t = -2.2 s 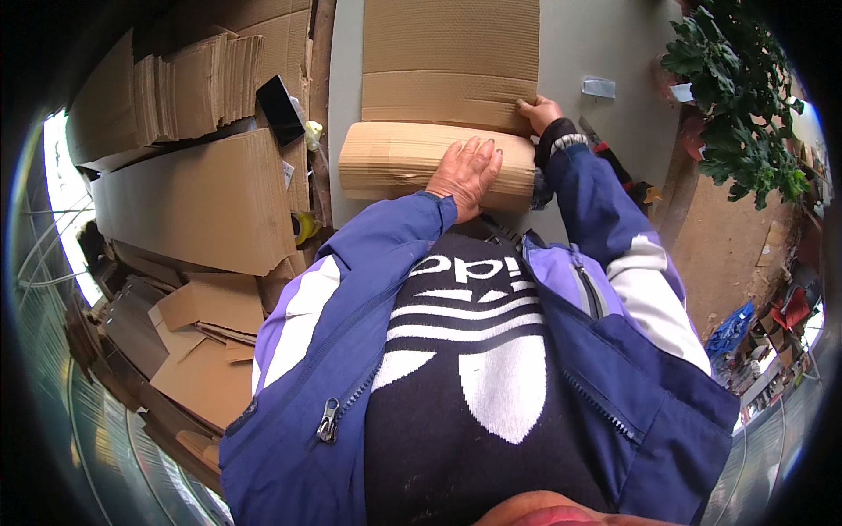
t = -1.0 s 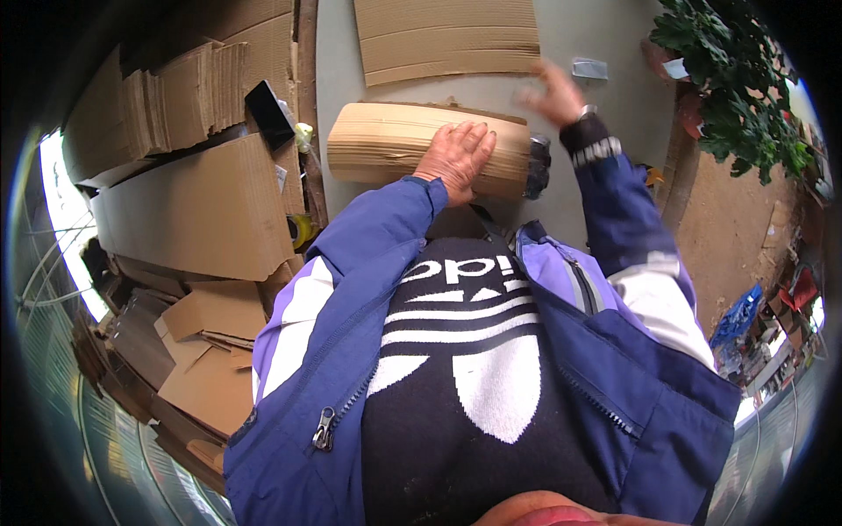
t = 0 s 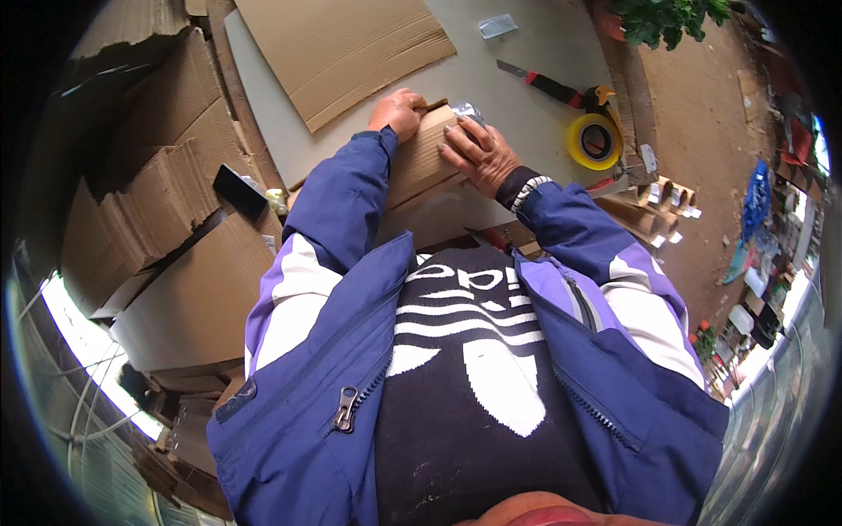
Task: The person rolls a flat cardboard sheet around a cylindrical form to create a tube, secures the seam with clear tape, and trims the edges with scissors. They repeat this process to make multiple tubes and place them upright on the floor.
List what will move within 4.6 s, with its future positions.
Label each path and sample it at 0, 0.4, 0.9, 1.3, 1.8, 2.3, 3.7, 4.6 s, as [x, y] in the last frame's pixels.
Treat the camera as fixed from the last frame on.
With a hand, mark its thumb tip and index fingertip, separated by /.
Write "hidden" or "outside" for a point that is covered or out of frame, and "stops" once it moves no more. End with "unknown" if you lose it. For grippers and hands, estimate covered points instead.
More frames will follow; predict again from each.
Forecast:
rolled cardboard tube: [403, 174] [402, 201] [426, 199] [405, 199] [398, 194] [396, 192] [410, 187] [423, 189]
yellow tape dispenser: [596, 131] [596, 131] [590, 128] [612, 145] [531, 155] [490, 166] [504, 201] [514, 221]
left hand: [423, 113]/[426, 106] [434, 171]/[431, 129] [443, 190]/[444, 150] [455, 189]/[459, 151] [465, 186]/[469, 150] [470, 182]/[468, 159] [477, 192]/[472, 136] [471, 186]/[459, 123]
right hand: [466, 177]/[443, 150] [464, 184]/[449, 179] [581, 138]/[601, 120] [620, 149]/[633, 133] [546, 154]/[538, 126] [501, 153]/[496, 117] [509, 224]/[509, 186] [521, 232]/[519, 200]

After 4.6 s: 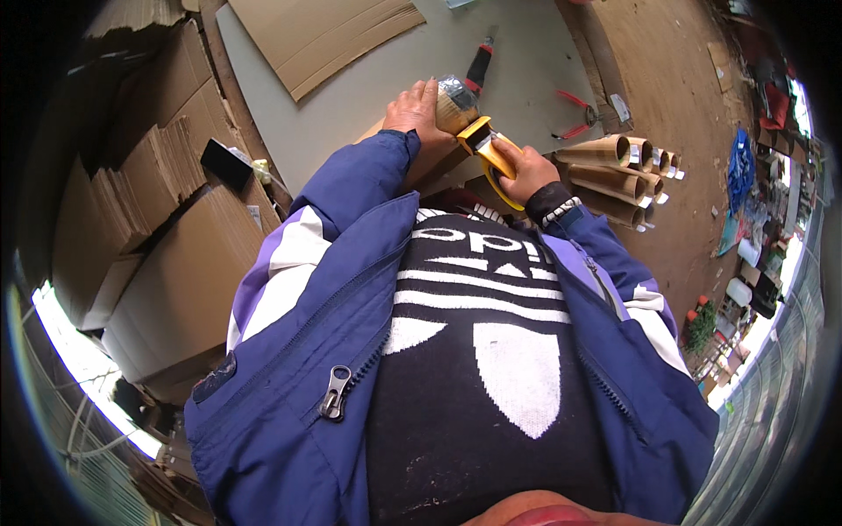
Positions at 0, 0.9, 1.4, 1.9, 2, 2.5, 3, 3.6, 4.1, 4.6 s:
rolled cardboard tube: [403, 142] [385, 155] [342, 117] [333, 107] [334, 108] [335, 106] [338, 102] [334, 85] [312, 62] [343, 66]
yellow tape dispenser: [492, 158] [495, 146] [447, 78] [443, 69] [443, 70] [440, 72] [450, 122] [442, 105] [408, 52] [429, 86]
left hand: [448, 136]/[432, 79] [441, 146]/[446, 145] [406, 97]/[403, 82] [413, 86]/[402, 62] [410, 84]/[404, 65] [413, 68]/[413, 60] [413, 70]/[408, 59] [399, 46]/[387, 43] [394, 67]/[377, 9] [375, 53]/[363, 6]
right hand: [502, 176]/[496, 143] [504, 152]/[491, 121] [440, 72]/[425, 48] [438, 62]/[434, 39] [440, 63]/[438, 38] [442, 68]/[446, 37] [458, 134]/[460, 86] [453, 135]/[448, 100] [419, 74]/[418, 39] [441, 109]/[433, 82]

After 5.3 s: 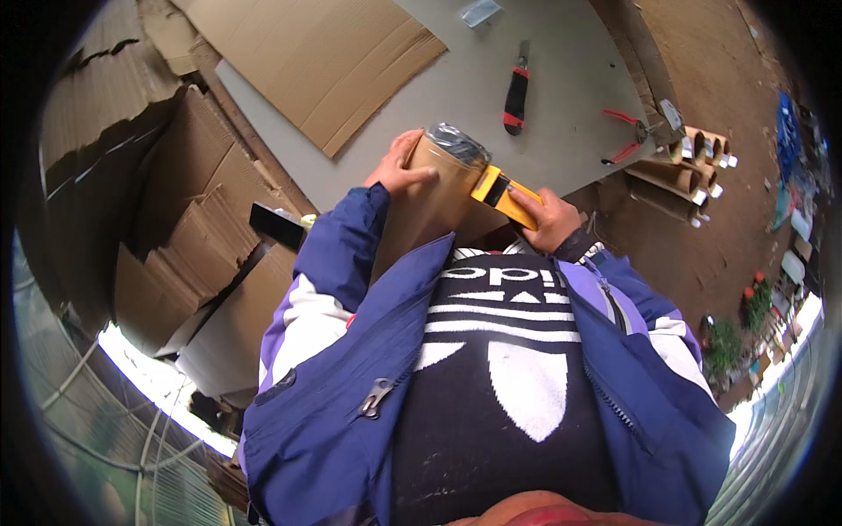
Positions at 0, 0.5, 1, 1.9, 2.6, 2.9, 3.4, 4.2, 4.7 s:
rolled cardboard tube: [424, 208] [403, 197] [376, 181] [346, 165] [448, 207] [420, 206] [419, 200] [371, 165] [357, 173]
yellow tape dispenser: [507, 199] [466, 174] [463, 156] [440, 146] [528, 202] [467, 174] [538, 197] [468, 156] [416, 125]
left hand: [438, 182]/[425, 131] [418, 156]/[376, 119] [374, 144]/[333, 113] [360, 137]/[305, 104] [456, 174]/[453, 141] [436, 176]/[412, 130] [443, 172]/[398, 123] [389, 136]/[330, 100] [365, 122]/[332, 92]
right hand: [521, 220]/[510, 188] [501, 200]/[481, 169] [488, 171]/[468, 152] [466, 161]/[443, 141] [544, 226]/[535, 194] [497, 202]/[479, 171] [556, 219]/[540, 192] [496, 178]/[471, 151] [441, 131]/[426, 119]

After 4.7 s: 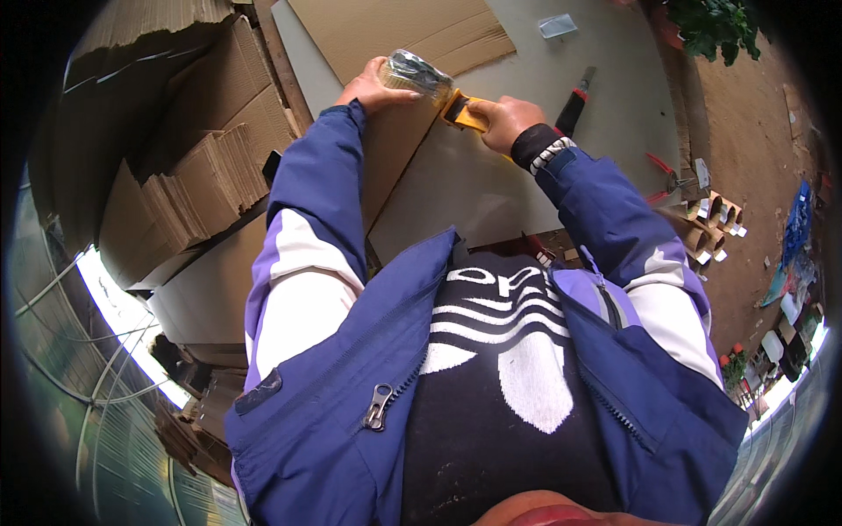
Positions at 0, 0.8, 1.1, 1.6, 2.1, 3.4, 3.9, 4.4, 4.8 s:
rolled cardboard tube: [391, 147] [423, 172] [425, 174] [397, 165] [415, 176] [412, 160] [413, 134] [400, 117] [417, 195]
yellow tape dispenser: [467, 114] [470, 160] [549, 199] [481, 136] [600, 211] [549, 159] [537, 144] [502, 236] [526, 258]
left hand: [416, 97]/[387, 60] [440, 144]/[394, 100] [445, 150]/[395, 97] [412, 127]/[387, 87] [484, 198]/[485, 128] [467, 186]/[454, 113] [489, 153]/[488, 90] [505, 132]/[493, 77] [484, 211]/[473, 148]
right hand: [490, 127]/[477, 112] [498, 192]/[485, 160] [566, 224]/[554, 196] [500, 149]/[490, 138] [610, 229]/[616, 189] [557, 171]/[549, 140] [543, 146]/[540, 117] [508, 234]/[501, 202] [541, 262]/[518, 228]

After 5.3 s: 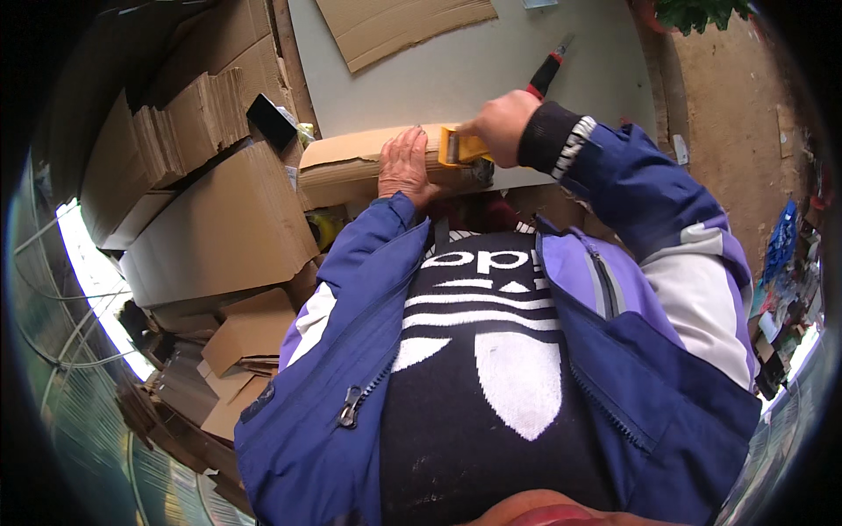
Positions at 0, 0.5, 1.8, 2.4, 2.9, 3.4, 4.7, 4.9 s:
rolled cardboard tube: [388, 164] [390, 145] [403, 115] [382, 96] [529, 129] [500, 115] [508, 189] [502, 173]
yellow tape dispenser: [464, 147] [530, 134] [507, 214] [556, 166] [575, 152] [584, 157] [578, 126] [582, 132]
left hand: [443, 189]/[424, 133] [451, 163]/[445, 104] [442, 122]/[432, 78] [295, 113]/[272, 110] [510, 149]/[520, 107] [473, 44]/[490, 31] [493, 95]/[504, 133] [391, 124]/[396, 152]
right hand: [506, 147]/[478, 134] [533, 134]/[519, 104] [512, 218]/[504, 185] [559, 178]/[571, 141] [580, 159]/[598, 132] [590, 166]/[610, 140] [616, 158]/[598, 86] [616, 152]/[577, 84]

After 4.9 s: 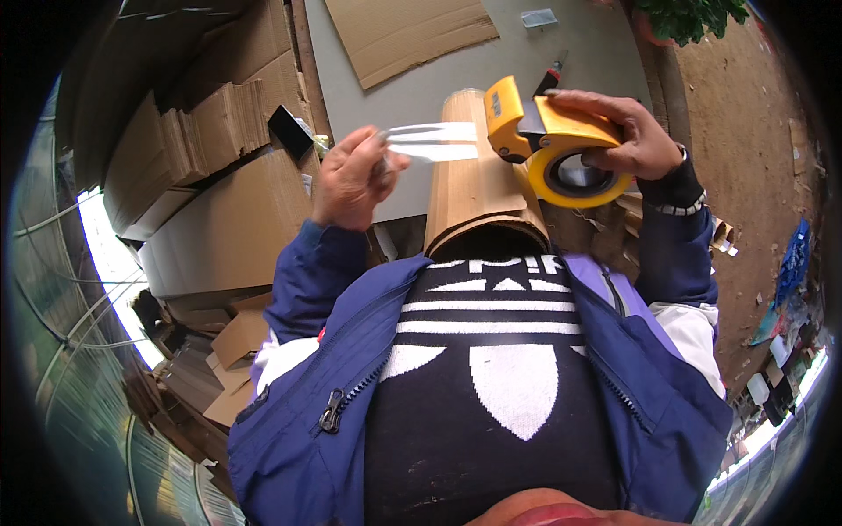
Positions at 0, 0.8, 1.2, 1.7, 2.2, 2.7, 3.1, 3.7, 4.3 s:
rolled cardboard tube: [482, 184] [459, 189] [411, 176] [400, 190] [404, 187] [382, 182] [393, 182] [358, 193] [371, 192]
yellow tape dispenser: [558, 145] [534, 177] [515, 185] [465, 146] [444, 137] [443, 149] [433, 135] [412, 135] [483, 172]
left hand: [383, 140]/[387, 164] [412, 209]/[418, 174] [369, 225]/[361, 201] [392, 223]/[385, 180] [388, 213]/[404, 196] [392, 216]/[386, 190] [374, 217]/[383, 193] [332, 224]/[311, 210] [377, 266]/[331, 223]
right hand: [592, 163]/[553, 99] [550, 183]/[514, 138] [539, 189]/[505, 144] [476, 147]/[434, 113] [450, 139]/[407, 108] [470, 155]/[432, 116] [460, 134]/[412, 105] [420, 135]/[387, 115] [489, 169]/[453, 158]

